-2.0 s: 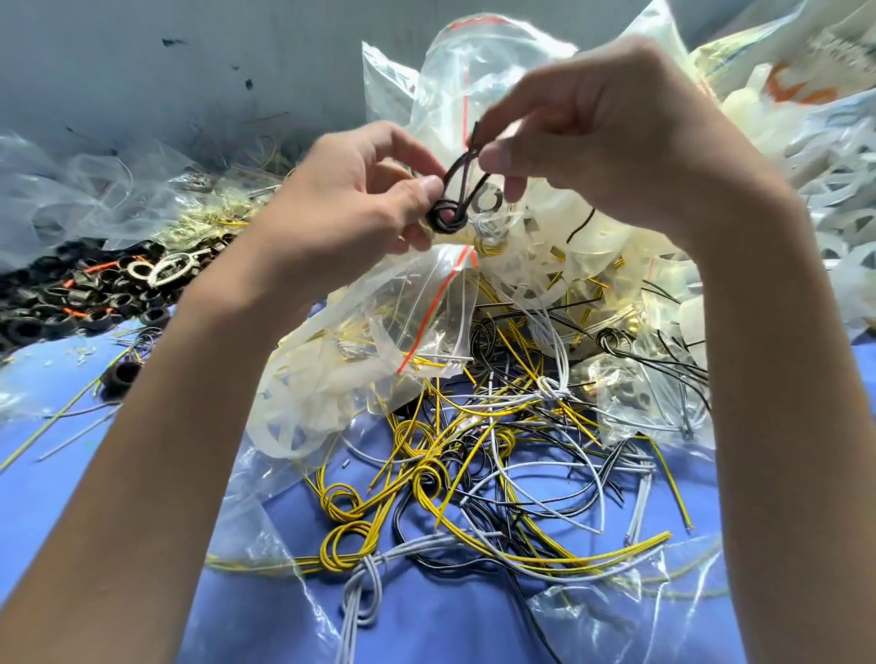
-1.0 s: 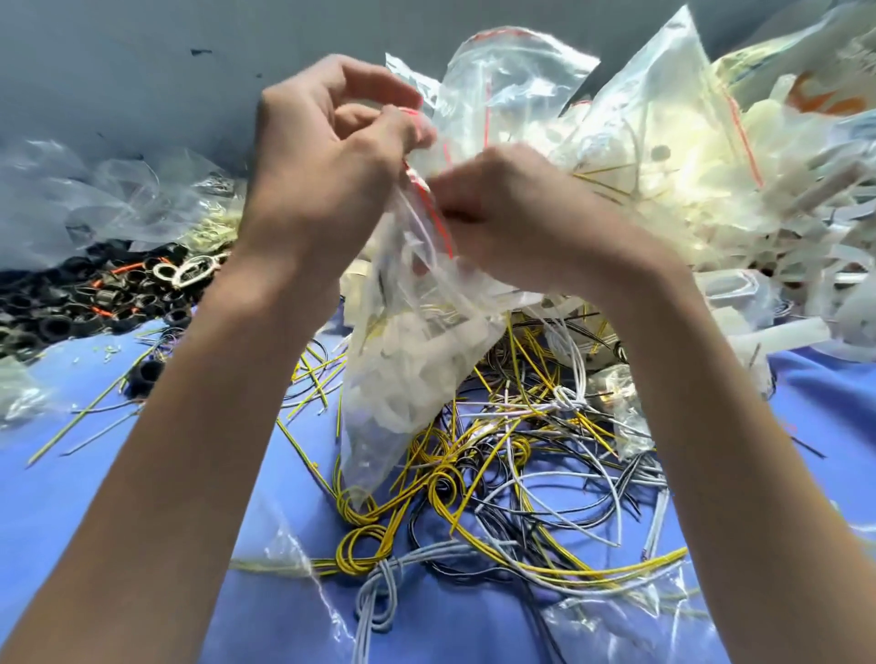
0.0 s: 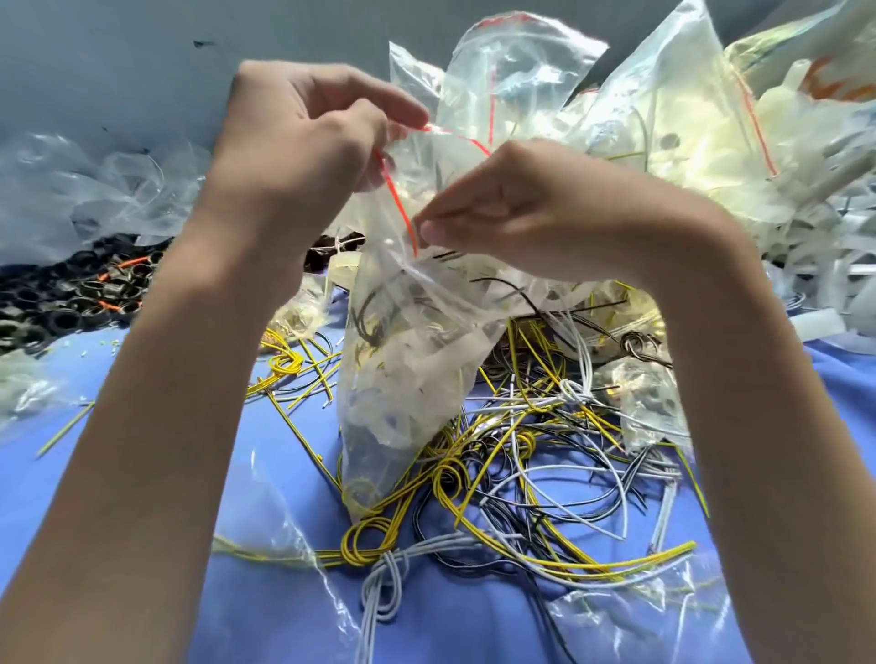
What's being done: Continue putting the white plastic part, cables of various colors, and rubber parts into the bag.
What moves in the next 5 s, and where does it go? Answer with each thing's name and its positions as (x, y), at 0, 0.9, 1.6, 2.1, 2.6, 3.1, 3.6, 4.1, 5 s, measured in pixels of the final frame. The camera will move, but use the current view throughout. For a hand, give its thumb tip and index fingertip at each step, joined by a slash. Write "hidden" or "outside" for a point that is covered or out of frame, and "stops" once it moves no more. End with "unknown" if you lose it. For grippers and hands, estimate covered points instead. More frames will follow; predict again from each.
coiled black cable bundle: (374, 312) (477, 217) (341, 211) hidden hidden hidden hidden hidden hidden
large clear zip bag of parts and cables: (418, 335) (467, 251) (344, 214) (247, 357) (247, 357) (247, 357) (312, 372) (305, 376) (338, 359)
black rubber ring: hidden hidden (433, 400) (433, 400) (435, 393) (458, 278) (435, 403) (427, 400) (316, 361)
left hand: (379, 130)/(435, 119) (475, 256)/(420, 149) (283, 140)/(279, 161) (467, 337)/(475, 331) (443, 369)/(452, 369) (450, 284)/(467, 280) (406, 347)/(410, 331) (365, 340)/(365, 348) (402, 256)/(440, 249)
right hand: (413, 227)/(409, 239) (566, 46)/(558, 94) (470, 174)/(486, 199) (484, 275)/(495, 301) (466, 291)/(471, 297) (444, 291)/(452, 295) (465, 274)/(470, 289) (413, 381)/(406, 387) (574, 346)/(580, 337)

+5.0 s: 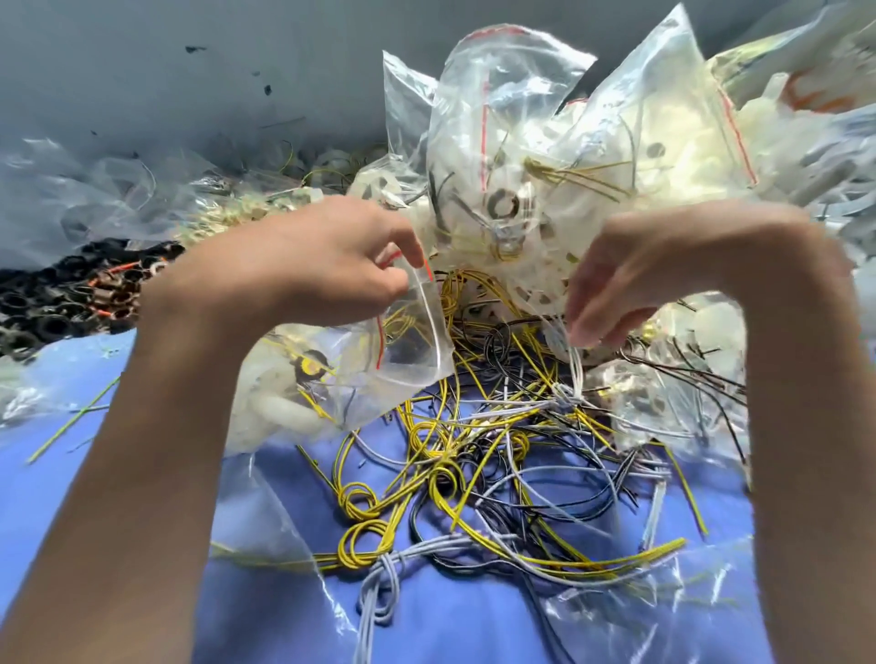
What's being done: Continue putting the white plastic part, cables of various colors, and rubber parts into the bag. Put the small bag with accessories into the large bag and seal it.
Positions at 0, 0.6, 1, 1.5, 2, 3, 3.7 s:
large clear zip bag of parts and cables: (335, 363) (345, 365) (398, 364) (404, 351) (396, 341) (435, 334) (418, 339)
black rubber ring: (312, 366) (314, 368) (376, 368) hidden hidden hidden hidden
small clear bag of dark accessories: (657, 400) (657, 371) (549, 240) (544, 249) (502, 298) (510, 314) (486, 296)
left hand: (397, 261)/(434, 254) (420, 272)/(444, 269) (550, 213)/(460, 263) (497, 216)/(499, 208) (458, 230)/(513, 154) (535, 279)/(526, 265) (494, 310)/(481, 315)
right hand: (566, 348)/(572, 340) (604, 327)/(608, 317) (523, 114)/(518, 99) (484, 202)/(495, 184) (482, 292)/(501, 292) (473, 288)/(458, 292) (548, 229)/(469, 215)

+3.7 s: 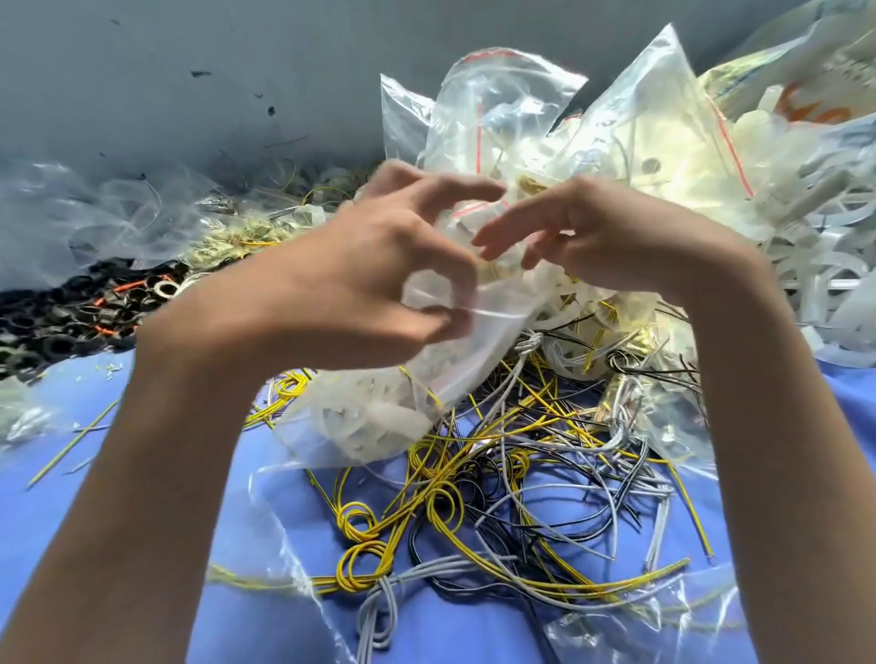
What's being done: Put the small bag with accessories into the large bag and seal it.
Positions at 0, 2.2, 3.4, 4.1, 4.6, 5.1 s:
large clear zip bag of parts and cables: (411, 363) (383, 286) (433, 290) (426, 304) (427, 312) (429, 321)
small clear bag of dark accessories: (479, 318) (382, 313) (443, 330) (439, 344) (435, 349) (439, 354)
left hand: (489, 330)/(476, 335) (291, 172)/(277, 106) (333, 191)/(321, 141) (320, 217)/(294, 157) (394, 209)/(390, 164) (414, 200)/(408, 181)
right hand: (544, 246)/(465, 234) (511, 178)/(509, 168) (510, 139)/(515, 129) (545, 153)/(547, 163) (508, 175)/(506, 174) (483, 183)/(479, 187)

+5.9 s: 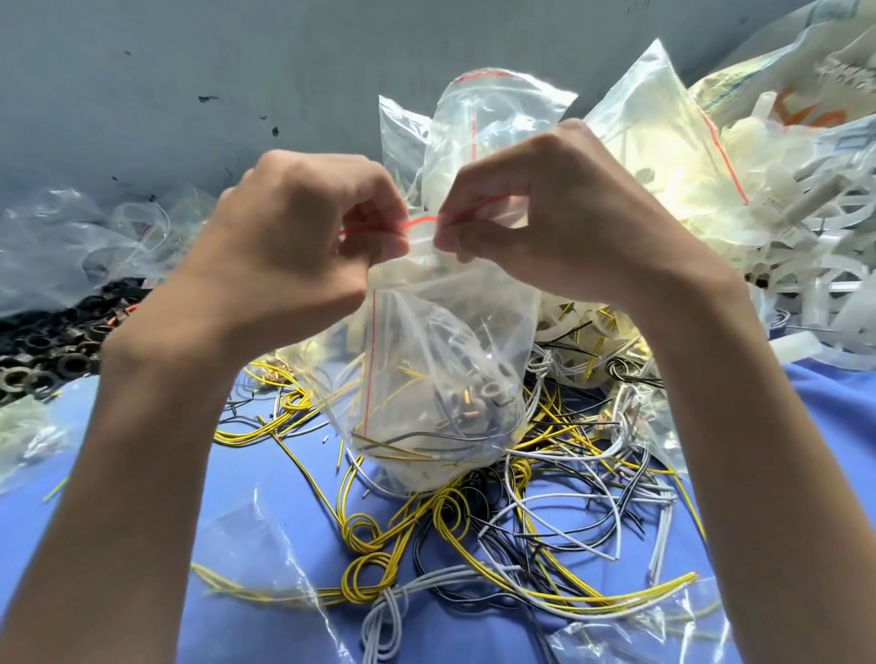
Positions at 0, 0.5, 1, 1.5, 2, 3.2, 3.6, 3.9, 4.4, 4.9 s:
large clear zip bag of parts and cables: (427, 349) (418, 372) (420, 369) (433, 351) (426, 343) (362, 294) (369, 300) stops
left hand: (403, 242)/(413, 234) (408, 286)/(422, 275) (416, 284)/(425, 272) (412, 241)/(433, 230) (397, 214)/(400, 206) (259, 341)/(254, 342) (246, 275)/(249, 270) (207, 245)/(202, 244) unknown
right hand: (440, 229)/(436, 236) (419, 269)/(408, 273) (468, 284)/(445, 266) (452, 257)/(466, 271) (417, 222)/(457, 267) (358, 337)/(357, 275) (390, 328)/(372, 294) (418, 291)/(389, 273) unknown

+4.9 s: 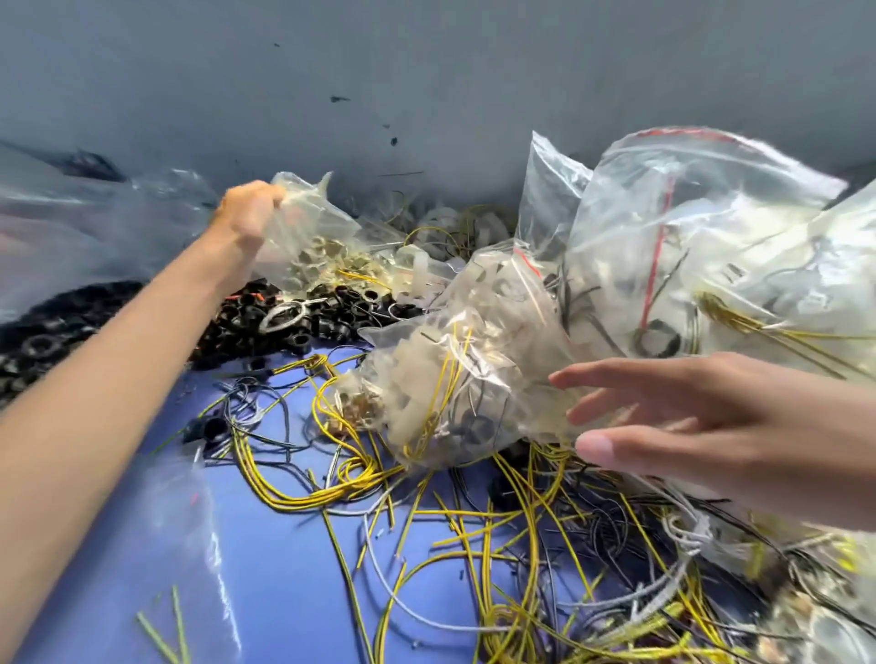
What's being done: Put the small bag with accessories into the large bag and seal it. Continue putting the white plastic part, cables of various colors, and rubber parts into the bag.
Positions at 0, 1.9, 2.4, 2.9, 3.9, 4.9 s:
clear zip bag with red seal: (301, 226) hidden hidden (514, 451) (489, 465) (533, 405)

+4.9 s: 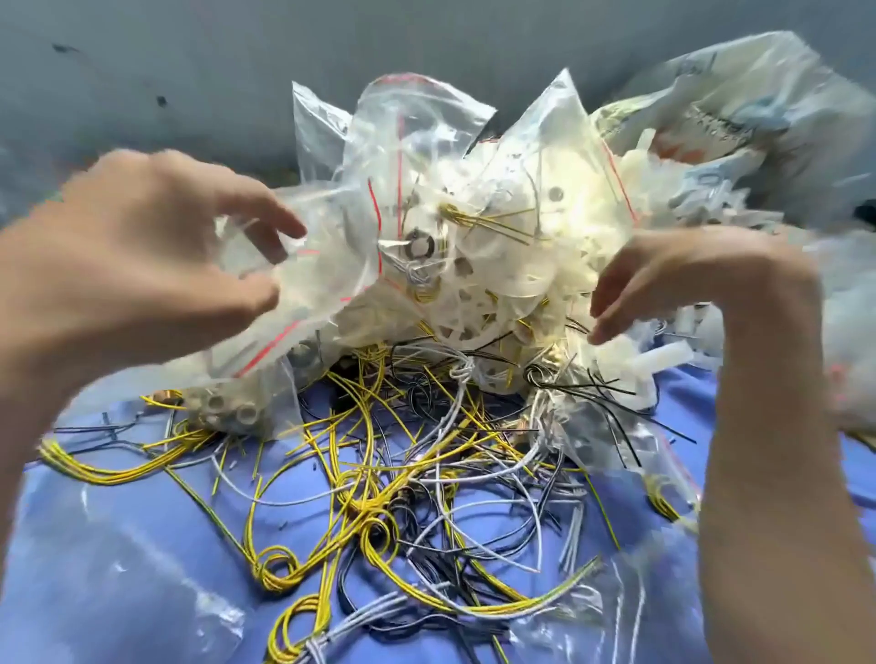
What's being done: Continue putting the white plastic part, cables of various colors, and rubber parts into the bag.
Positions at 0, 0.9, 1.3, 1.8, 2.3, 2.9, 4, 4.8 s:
clear zip bag with red seal: (294, 281) (325, 361) (347, 350) (312, 329) (296, 308) (335, 329) (397, 363) (333, 357)
white plastic part with stem: (630, 367) (650, 384) (686, 260) (417, 269) (355, 335) (383, 353) (476, 398) (352, 424)
white spoked plastic wheel: hidden hidden (747, 328) (747, 328) (747, 328) (705, 311) (799, 294) (411, 327)
left hand: (285, 278)/(338, 236) (382, 335)/(397, 301) (405, 339)/(444, 295) (415, 313)/(454, 233) (299, 235)/(325, 174) (330, 270)/(358, 210) (453, 329)/(499, 263) unknown
right hand: (579, 339)/(587, 325) (629, 409)/(606, 367) (660, 296)/(615, 204) (387, 314)/(395, 259) (596, 257)/(597, 236) (651, 283)/(675, 276) (577, 267)/(550, 239) (352, 264)/(347, 211)

